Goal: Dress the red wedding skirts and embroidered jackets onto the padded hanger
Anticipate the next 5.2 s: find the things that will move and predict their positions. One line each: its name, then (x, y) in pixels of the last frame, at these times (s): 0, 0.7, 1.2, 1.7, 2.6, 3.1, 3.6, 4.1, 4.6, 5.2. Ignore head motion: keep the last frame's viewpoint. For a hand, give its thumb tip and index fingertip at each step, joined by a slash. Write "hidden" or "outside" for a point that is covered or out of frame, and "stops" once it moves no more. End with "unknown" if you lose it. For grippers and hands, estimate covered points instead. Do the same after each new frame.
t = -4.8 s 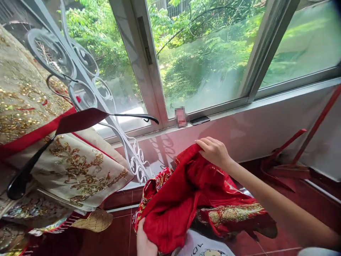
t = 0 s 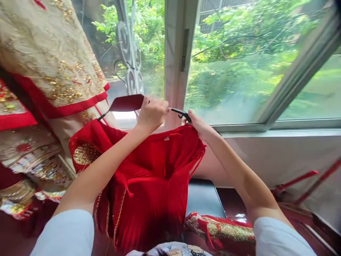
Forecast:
red embroidered drawstring skirt: (147, 185) (145, 174) (139, 176) (140, 182) (143, 176) (141, 178) (138, 172) (139, 170) (140, 165) (141, 161)
left hand: (169, 109)/(164, 108) (167, 106)/(163, 109) (161, 112)/(165, 112) (84, 129)/(86, 123) (99, 148)/(85, 147) (98, 128)/(88, 143) (110, 180)/(102, 180) (112, 204)/(109, 210) (162, 192)/(165, 199) (140, 193)/(141, 192)
right hand: (186, 108)/(183, 123) (183, 90)/(181, 91) (172, 112)/(170, 105) (181, 121)/(179, 114) (192, 130)/(188, 130) (160, 117)/(161, 114) (171, 151)/(177, 143) (164, 175)/(167, 187) (148, 187)/(146, 191) (147, 191)/(144, 197)

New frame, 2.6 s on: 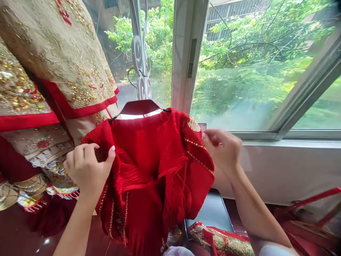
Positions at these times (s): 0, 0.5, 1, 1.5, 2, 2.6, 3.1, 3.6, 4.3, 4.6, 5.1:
red embroidered drawstring skirt: (149, 178) (148, 179) (145, 173) (146, 171) (146, 166) (148, 162) (153, 164) (149, 163) (148, 163) (149, 169) (149, 170)
left hand: (110, 147)/(97, 146) (111, 129)/(101, 141) (118, 179)/(111, 178) (119, 203)/(115, 209) (168, 195)/(170, 203) (146, 194)/(147, 193) (151, 156)/(154, 150) (154, 201)/(154, 182) (158, 203)/(159, 188) (151, 219)/(155, 226) (153, 199)/(158, 190)
right hand: (200, 134)/(196, 134) (168, 120)/(169, 117) (178, 155)/(184, 147) (170, 178)/(173, 191) (154, 188)/(152, 192) (153, 192)/(150, 198) (152, 196)/(152, 206) (154, 199)/(156, 210) (155, 196)/(154, 204) (155, 193)/(156, 203) (152, 199)/(150, 204)

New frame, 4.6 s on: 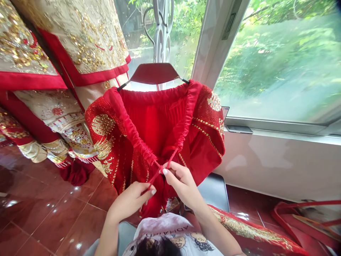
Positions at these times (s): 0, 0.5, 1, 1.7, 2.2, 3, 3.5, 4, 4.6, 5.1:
red embroidered drawstring skirt: (157, 146) (158, 146) (158, 153) (162, 158) (161, 157) (159, 159) (163, 156) (160, 151) stops
left hand: (156, 189)/(158, 195) (159, 173)/(164, 166) (142, 163)/(142, 172) (123, 138)/(118, 161) (154, 142)/(146, 154) (152, 122)/(149, 135) (122, 97)/(105, 119) (121, 109)/(124, 111) (166, 104)/(162, 104) (159, 108)/(160, 109)
right hand: (162, 169)/(162, 177) (158, 173)/(156, 177) (175, 162)/(173, 167) (184, 137)/(188, 144) (161, 128)/(168, 133) (166, 124)/(169, 132) (179, 106)/(184, 113) (171, 116)/(169, 122) (163, 104)/(153, 99) (165, 106)/(151, 103)

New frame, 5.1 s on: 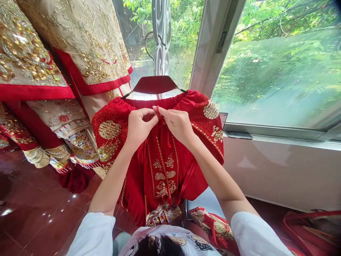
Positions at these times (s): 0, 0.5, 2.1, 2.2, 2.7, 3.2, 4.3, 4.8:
red embroidered drawstring skirt: (160, 156) (160, 157) (161, 164) (162, 161) (163, 160) (165, 160) (160, 147) (159, 141)
left hand: (160, 116)/(160, 117) (149, 119)/(151, 120) (141, 122)/(142, 121) (130, 116)/(132, 109) (115, 100)/(118, 98) (115, 101)/(110, 114) (148, 161)/(147, 152) (164, 157)/(156, 153)
right hand: (165, 114)/(153, 111) (172, 114)/(170, 117) (189, 112)/(188, 106) (199, 102)/(192, 95) (192, 95)/(188, 94) (208, 93)/(220, 106) (162, 146)/(167, 148) (176, 150)/(174, 155)

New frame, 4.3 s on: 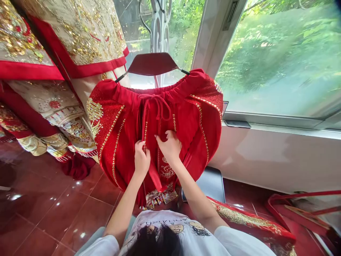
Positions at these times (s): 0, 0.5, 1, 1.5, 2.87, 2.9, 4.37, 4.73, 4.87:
red embroidered drawstring skirt: (157, 135) (156, 129) (156, 129) (156, 128) (156, 132) (156, 131) hidden (157, 142) (154, 144)
left hand: (145, 148)/(144, 140) (161, 145)/(153, 141) (157, 154)/(159, 152) (157, 156)/(158, 153) (154, 147)/(155, 146) (155, 147)/(155, 146) unknown
right hand: (159, 134)/(164, 135) (173, 138)/(171, 142) (168, 150)/(162, 148) (160, 154)/(159, 154) (152, 141)/(152, 149) (152, 141)/(152, 148) (168, 125)/(160, 140) unknown

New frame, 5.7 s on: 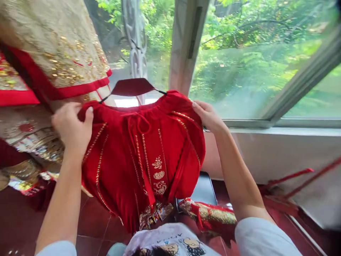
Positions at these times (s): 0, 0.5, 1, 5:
red embroidered drawstring skirt: (147, 156) (154, 140) stops
red and gold embroidered jacket: (210, 215) (230, 212) (232, 212) (58, 174)
left hand: (93, 111)/(83, 106) (211, 220)/(215, 204) (206, 206)/(213, 205) (103, 120)/(105, 123)
right hand: (192, 105)/(185, 105) (264, 217)/(283, 219) (268, 211)/(265, 210) (105, 84)/(114, 86)

